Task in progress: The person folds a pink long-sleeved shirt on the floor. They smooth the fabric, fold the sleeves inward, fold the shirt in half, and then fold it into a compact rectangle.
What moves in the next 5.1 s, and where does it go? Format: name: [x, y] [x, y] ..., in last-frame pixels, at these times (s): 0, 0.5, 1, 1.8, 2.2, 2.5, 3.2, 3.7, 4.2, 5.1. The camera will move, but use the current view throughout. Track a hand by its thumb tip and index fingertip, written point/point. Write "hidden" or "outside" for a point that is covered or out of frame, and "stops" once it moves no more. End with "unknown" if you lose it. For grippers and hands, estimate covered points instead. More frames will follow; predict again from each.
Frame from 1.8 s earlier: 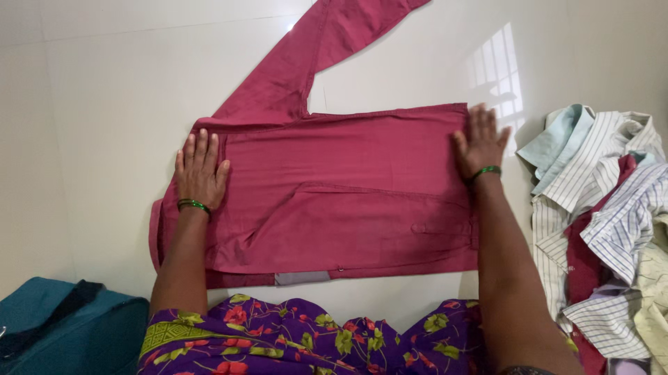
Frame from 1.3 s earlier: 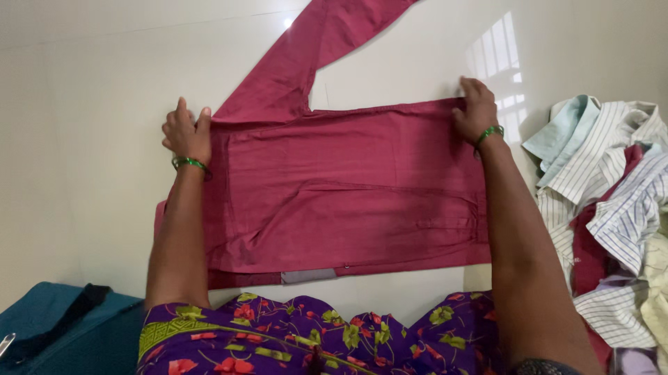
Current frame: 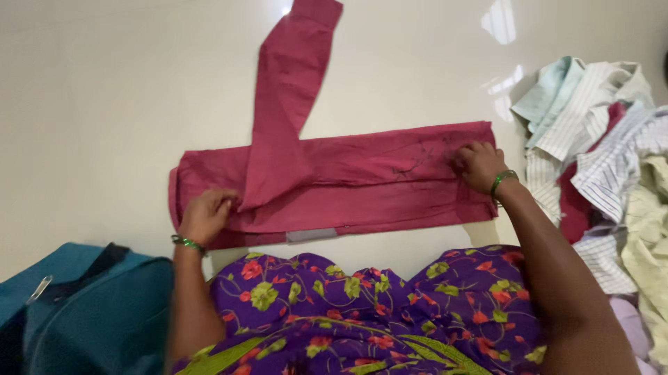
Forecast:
pink long-sleeved shirt: [332, 185] [327, 190] [321, 191] [327, 185] [329, 180] [334, 183] [331, 185] [334, 183] [324, 179] [319, 176]
left hand: [229, 203]/[234, 193] [191, 164]/[176, 160] [191, 160]/[168, 148] [207, 172]/[193, 151] [203, 172]/[181, 150] [211, 178]/[183, 148] [208, 171]/[182, 141] [207, 167]/[187, 140] [256, 139]/[232, 121] [192, 144]/[170, 135]
right hand: [456, 169]/[454, 158] [338, 71]/[354, 50] [326, 54]/[326, 34] [451, 169]/[450, 165] [485, 130]/[489, 132] [488, 118]/[494, 123] [489, 128]/[500, 126] [487, 133]/[487, 127] [351, 132]/[355, 106] [412, 137]/[437, 111]

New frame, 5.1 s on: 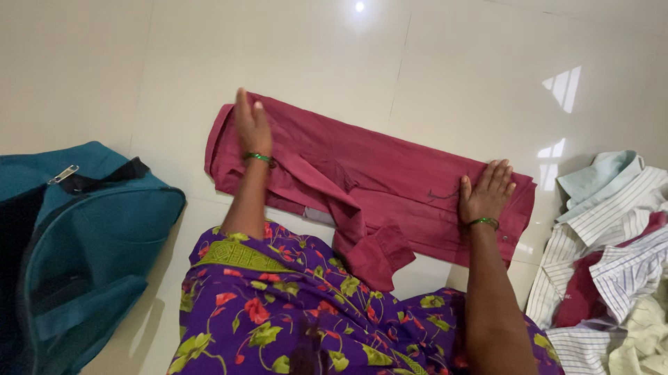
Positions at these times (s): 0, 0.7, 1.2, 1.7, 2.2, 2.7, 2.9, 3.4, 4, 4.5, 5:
left hand: [262, 104]/[245, 88] [279, 135]/[278, 114] [277, 138]/[278, 113] [285, 129]/[280, 104] [312, 118]/[290, 92] [279, 104]/[262, 77] [277, 104]/[261, 77] [280, 99]/[264, 73] [381, 159]/[363, 126] [279, 105]/[251, 80] [282, 105]/[255, 79]
right hand: [464, 177]/[497, 162] [340, 218]/[346, 196] [314, 228]/[314, 203] [313, 245]/[307, 228] [406, 169]/[433, 144] [377, 145]/[408, 125] [287, 131]/[310, 98] [471, 165]/[505, 148] [490, 171]/[522, 159] [492, 177]/[526, 166] [344, 137]/[370, 112]

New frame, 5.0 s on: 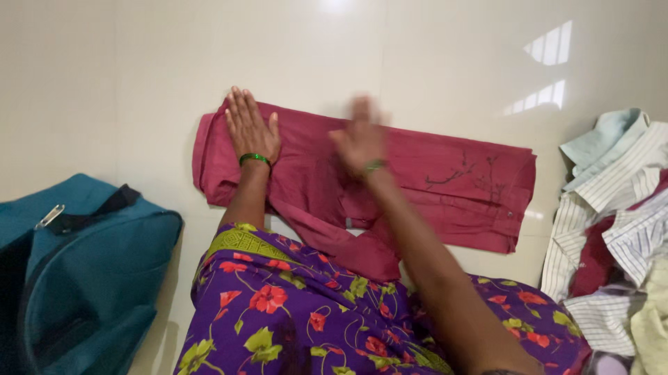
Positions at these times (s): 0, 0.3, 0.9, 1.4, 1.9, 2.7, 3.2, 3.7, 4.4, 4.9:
left hand: [274, 112]/[242, 90] [272, 113]/[240, 90] [267, 115]/[237, 90] [267, 112]/[237, 87] [267, 114]/[237, 90] [267, 111]/[235, 85] [290, 121]/[256, 101] [266, 116]/[227, 95] [273, 115]/[236, 95] [271, 112]/[234, 92]
right hand: [341, 135]/[363, 106] [310, 146]/[328, 110] [456, 157]/[489, 138] [387, 142]/[415, 116] [463, 147]/[500, 129] [467, 144]/[509, 131] [465, 145]/[507, 132] [467, 144]/[508, 130] [308, 146]/[325, 112] [418, 144]/[450, 120]

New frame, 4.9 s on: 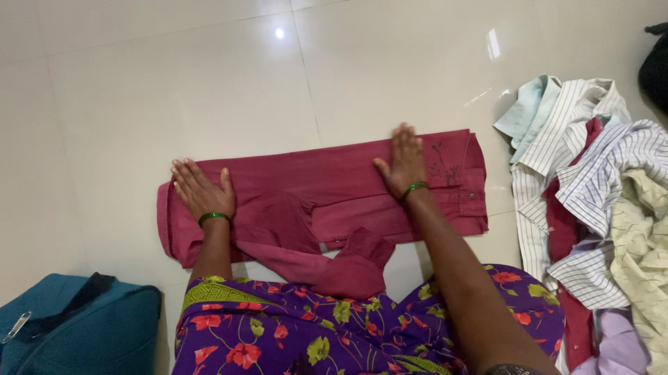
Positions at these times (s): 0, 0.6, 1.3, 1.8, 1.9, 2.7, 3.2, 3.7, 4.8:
pink long-sleeved shirt: [324, 198] [324, 198] [324, 198] [324, 198] [324, 198] [324, 198] [324, 198] [324, 198] [367, 297]
left hand: [225, 168]/[183, 160] [226, 166]/[185, 158] [243, 171]/[205, 158] [234, 171]/[197, 158] [234, 171]/[197, 158] [227, 170]/[192, 156] [232, 173]/[197, 158] [250, 213]/[241, 191] [281, 264]/[290, 248]
right hand: [376, 158]/[399, 128] [426, 143]/[457, 119] [420, 134]/[449, 108] [428, 130]/[457, 106] [420, 123]/[452, 102] [392, 139]/[417, 108] [420, 133]/[452, 109] [400, 201]/[412, 179] [502, 347]/[489, 337]

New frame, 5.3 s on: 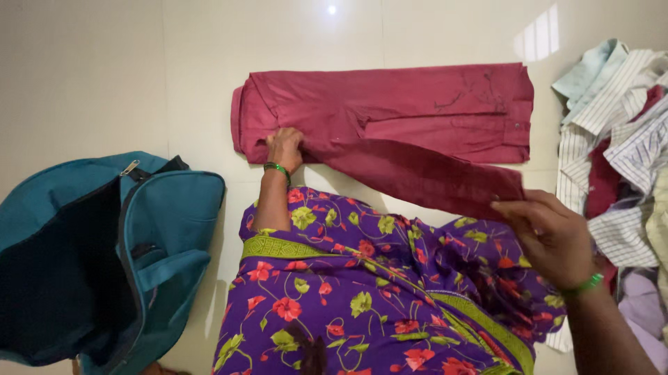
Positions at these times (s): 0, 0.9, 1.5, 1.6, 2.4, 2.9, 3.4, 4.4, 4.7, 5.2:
pink long-sleeved shirt: [381, 117] [367, 92] [358, 98] [357, 100] [355, 96] [357, 98] [359, 98] [358, 92] stops
left hand: [294, 148]/[303, 142] [268, 72]/[264, 55] [350, 120]/[340, 98] [365, 132]/[358, 110] [349, 125]/[354, 116] [348, 130]/[355, 122] [317, 91]/[300, 67] [344, 87]/[330, 62] [296, 72]/[281, 48] [297, 77]/[284, 50]
right hand: [507, 216]/[503, 204] [532, 74]/[538, 67] [524, 76]/[540, 65] [523, 78]/[541, 68] [528, 86]/[542, 73] [534, 93]/[542, 81] [528, 67]/[542, 57] [390, 82]/[400, 55] [391, 82]/[402, 54] [307, 91]/[317, 59]

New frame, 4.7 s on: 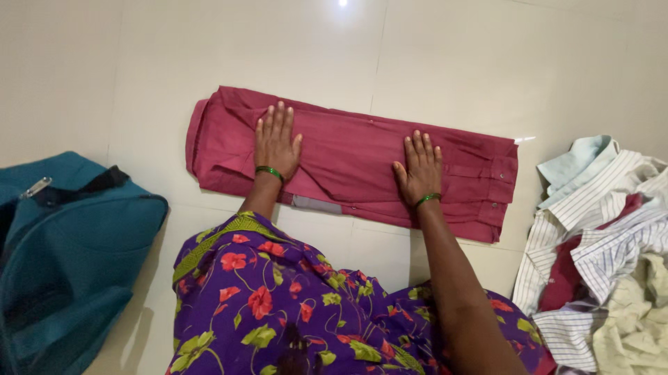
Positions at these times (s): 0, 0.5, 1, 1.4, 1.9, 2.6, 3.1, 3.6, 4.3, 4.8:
left hand: [301, 135]/[289, 109] [301, 138]/[293, 110] [301, 137]/[294, 107] [300, 134]/[289, 105] [431, 174]/[428, 146] [307, 134]/[286, 109] [306, 138]/[288, 112] [311, 137]/[292, 110] [309, 135]/[291, 108] [304, 131]/[285, 101]
right hand: [395, 162]/[409, 137] [309, 157]/[325, 126] [424, 158]/[445, 133] [461, 163]/[489, 143] [467, 165]/[493, 145] [471, 166]/[499, 146] [449, 153]/[478, 134] [386, 158]/[399, 130] [476, 163]/[502, 143] [473, 163]/[498, 140]

